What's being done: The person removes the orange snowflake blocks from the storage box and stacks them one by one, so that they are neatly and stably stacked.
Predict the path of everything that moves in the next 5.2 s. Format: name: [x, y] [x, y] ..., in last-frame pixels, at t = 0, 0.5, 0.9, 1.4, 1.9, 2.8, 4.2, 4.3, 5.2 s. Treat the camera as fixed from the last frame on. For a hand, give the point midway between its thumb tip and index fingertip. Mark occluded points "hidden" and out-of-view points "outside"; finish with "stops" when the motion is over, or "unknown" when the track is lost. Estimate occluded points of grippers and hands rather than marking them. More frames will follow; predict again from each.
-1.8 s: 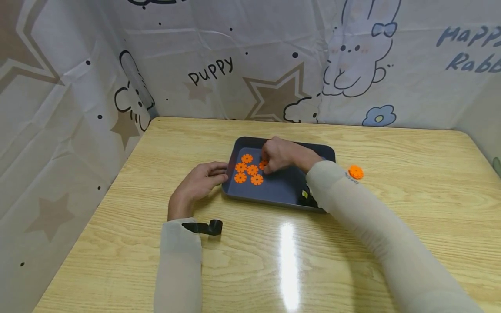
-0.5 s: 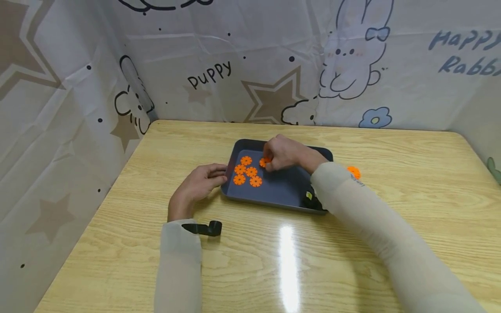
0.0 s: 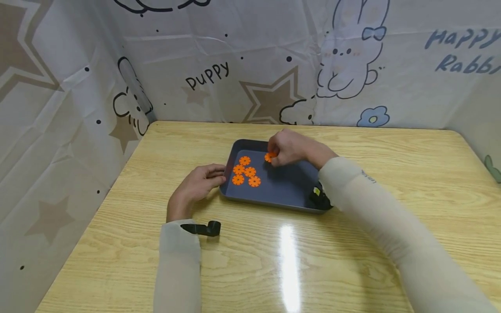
orange snowflake block: [269, 157] [273, 157] [277, 159] [287, 160] [297, 160] [323, 161] [351, 166] [350, 166] [351, 171]
right hand: [269, 158] [274, 158] [278, 159] [288, 160] [297, 160] [322, 161] [349, 167] stops

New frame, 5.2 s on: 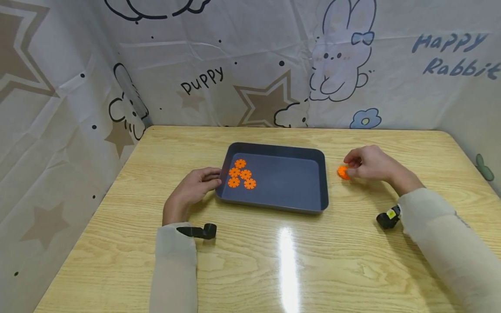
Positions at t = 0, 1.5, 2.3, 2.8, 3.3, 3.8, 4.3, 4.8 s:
right hand: [342, 169] [313, 153] [291, 156] [279, 157] [267, 158] [258, 165] [254, 172] [250, 180]

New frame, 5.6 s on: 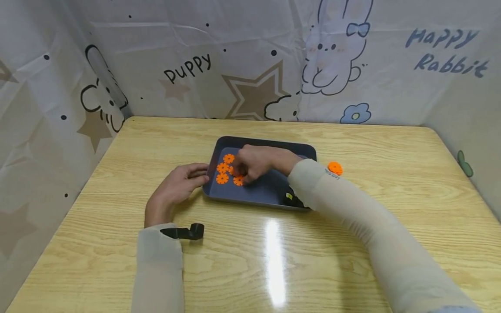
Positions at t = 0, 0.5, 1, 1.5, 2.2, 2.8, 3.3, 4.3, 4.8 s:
orange snowflake block: [239, 181] [239, 181] [241, 180] [242, 180] [242, 179] [243, 175] [244, 174] [252, 166] [263, 163]
right hand: [240, 180] [240, 180] [240, 180] [241, 179] [243, 179] [246, 176] [245, 174] [254, 166] [265, 164]

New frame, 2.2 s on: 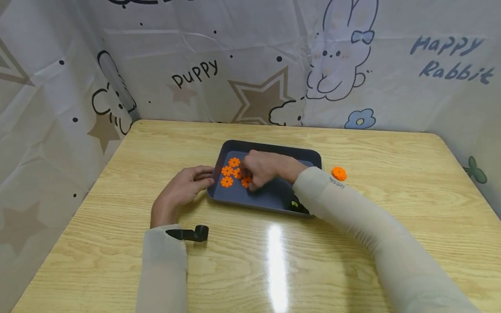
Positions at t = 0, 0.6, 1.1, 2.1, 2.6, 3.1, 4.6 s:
orange snowflake block: [247, 182] [247, 178] [248, 177] [257, 169] [268, 166] [280, 163] [321, 162]
right hand: [247, 182] [251, 180] [250, 177] [259, 169] [269, 167] [282, 165] [321, 164]

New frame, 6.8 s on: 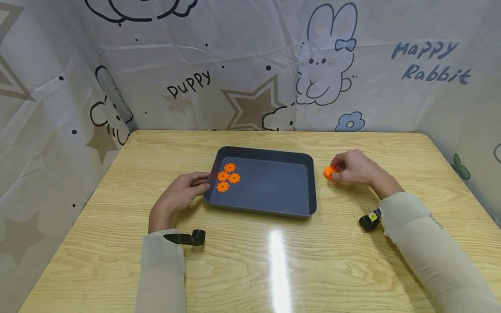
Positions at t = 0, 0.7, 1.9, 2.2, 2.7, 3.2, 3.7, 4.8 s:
right hand: [329, 172] [321, 166] [288, 157] [280, 156] [266, 156] [257, 158] [249, 162] [234, 177]

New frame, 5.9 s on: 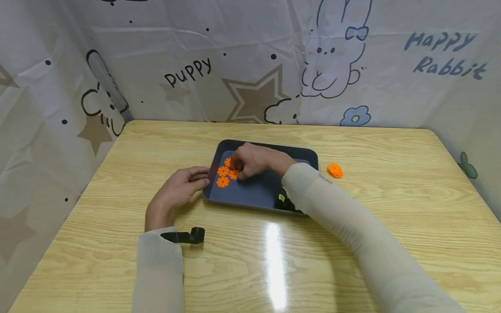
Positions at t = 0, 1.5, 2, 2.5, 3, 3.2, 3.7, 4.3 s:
orange snowflake block: [234, 174] [236, 175] [238, 174] [241, 169] [245, 165] [247, 164] [252, 161] [261, 157]
right hand: [236, 173] [238, 175] [240, 173] [242, 168] [247, 164] [248, 164] [254, 162] [263, 158]

